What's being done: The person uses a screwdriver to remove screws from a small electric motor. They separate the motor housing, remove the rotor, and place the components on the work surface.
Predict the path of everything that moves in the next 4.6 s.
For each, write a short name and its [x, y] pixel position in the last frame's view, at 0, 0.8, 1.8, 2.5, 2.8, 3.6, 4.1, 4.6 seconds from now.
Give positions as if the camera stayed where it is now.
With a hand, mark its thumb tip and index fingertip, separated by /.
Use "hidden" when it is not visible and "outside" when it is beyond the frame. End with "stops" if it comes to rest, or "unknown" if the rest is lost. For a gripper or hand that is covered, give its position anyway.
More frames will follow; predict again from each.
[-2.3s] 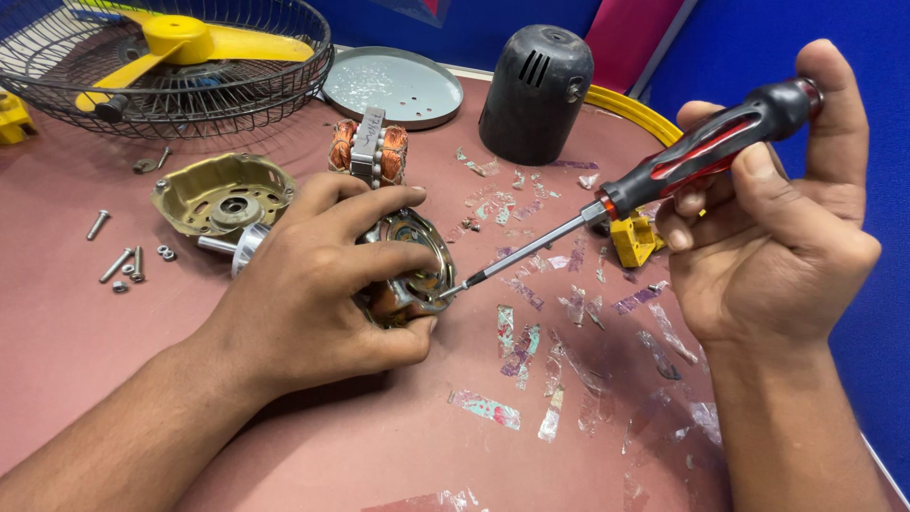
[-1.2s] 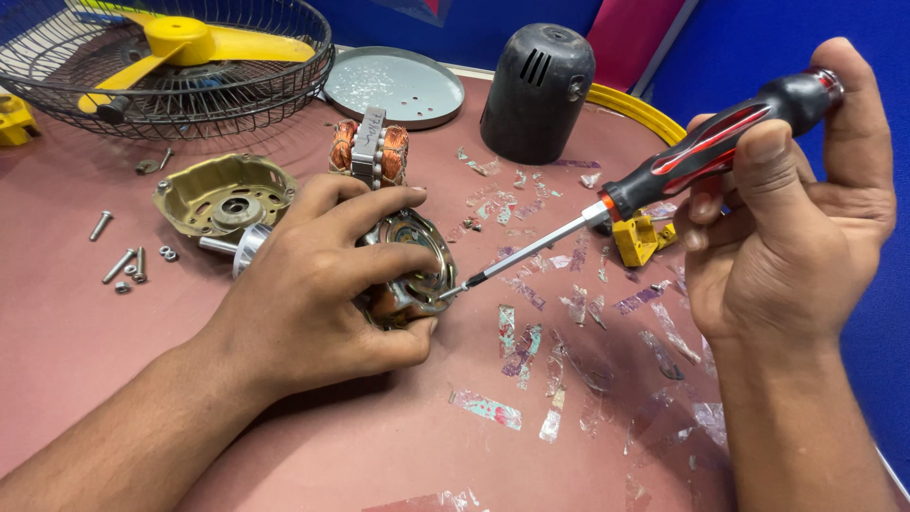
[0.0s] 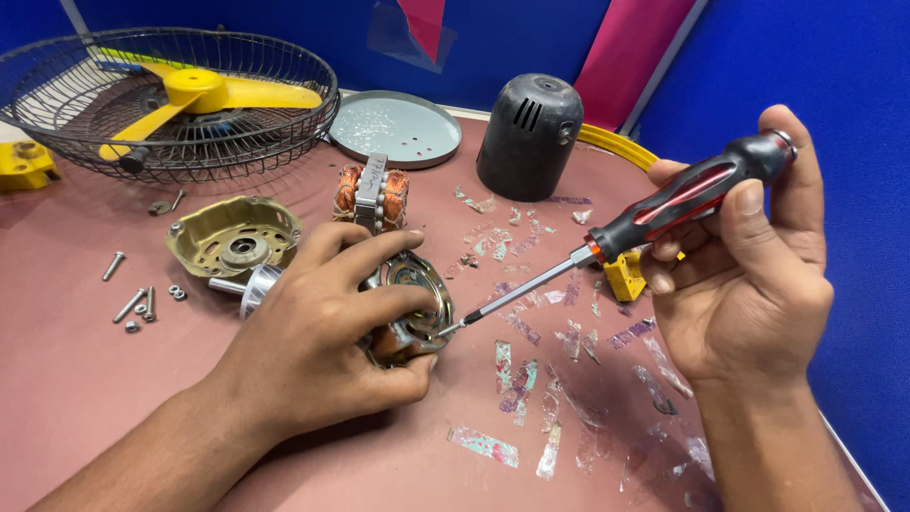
right hand: [757, 177]/[777, 110] [756, 189]/[777, 109] [749, 185]/[785, 113] [756, 187]/[775, 135] [757, 196]/[776, 152] [710, 184]/[772, 113] [707, 188]/[758, 120] [698, 192]/[759, 114]

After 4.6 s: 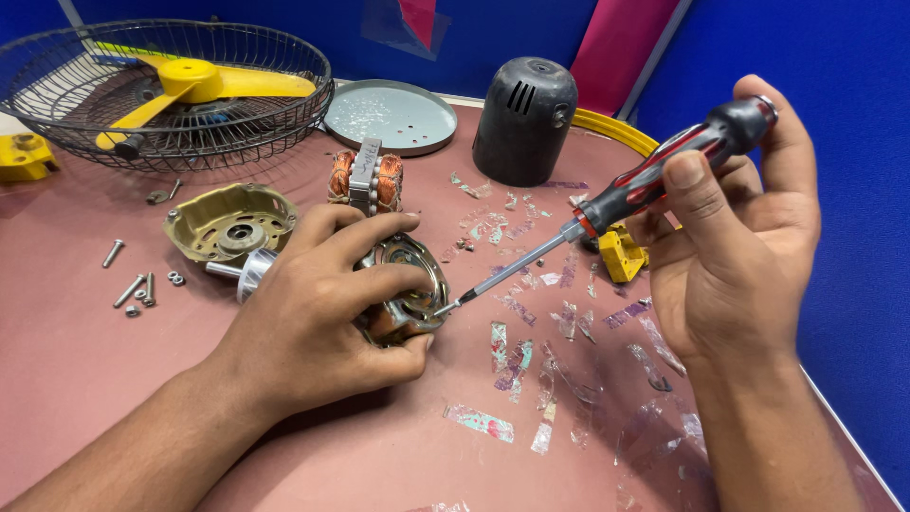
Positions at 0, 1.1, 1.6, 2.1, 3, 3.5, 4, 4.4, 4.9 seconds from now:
red and black screwdriver: [630, 192] [635, 193] [639, 199] [635, 194] [617, 222] [684, 239] [545, 269] [543, 272] [529, 294]
brass-colored motor housing cover: [402, 289] [402, 290] [403, 291] [403, 291] [402, 292] [407, 269] [413, 268] [412, 271] [417, 285]
silver screw: [445, 309] [447, 309] [448, 310] [448, 310] [448, 310] [460, 275] [466, 283] hidden hidden
left hand: [412, 346]/[421, 283] [412, 345]/[421, 284] [413, 346]/[420, 284] [413, 345]/[423, 284] [415, 346]/[421, 286] [430, 325]/[397, 200] [436, 315]/[401, 206] [434, 316]/[401, 210] [434, 336]/[408, 225]
right hand: [686, 164]/[748, 84] [691, 167]/[743, 89] [687, 156]/[730, 93] [675, 154]/[735, 85] [673, 191]/[710, 120] [716, 151]/[697, 157] [477, 270]/[499, 256] [483, 280]/[496, 247] [510, 296]/[496, 274]

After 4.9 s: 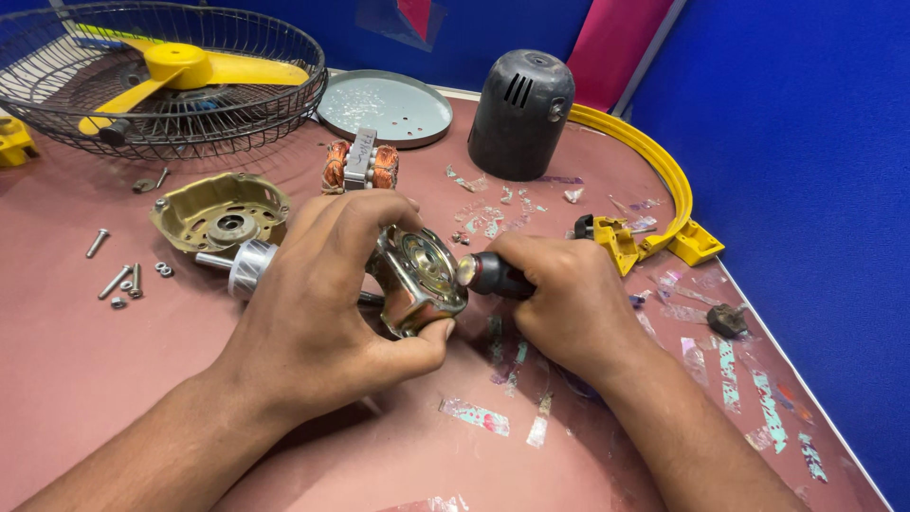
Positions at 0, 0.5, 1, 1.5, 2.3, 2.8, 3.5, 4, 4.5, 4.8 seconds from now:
red and black screwdriver: [526, 287] [526, 286] [664, 232] [655, 188] [592, 182] [614, 183] [634, 197] [624, 202] [637, 195] [640, 197]
brass-colored motor housing cover: [417, 277] [406, 280] [270, 139] [370, 232] [369, 225] [397, 223] [413, 226] [421, 228] stops
left hand: [432, 328]/[408, 217] [428, 323]/[404, 214] [264, 139]/[192, 74] [379, 262]/[331, 143] [304, 195]/[370, 184] [334, 196]/[403, 204] [365, 200]/[422, 205] [372, 195]/[433, 210] [367, 188]/[428, 201] [364, 193]/[428, 209]
right hand: [507, 290]/[494, 267] [511, 293]/[492, 268] [572, 197]/[641, 158] [648, 156]/[666, 155] [643, 176]/[638, 176] [667, 168]/[658, 173] [641, 187]/[707, 146] [613, 200]/[702, 149] [621, 203]/[712, 152] [623, 193]/[717, 150]

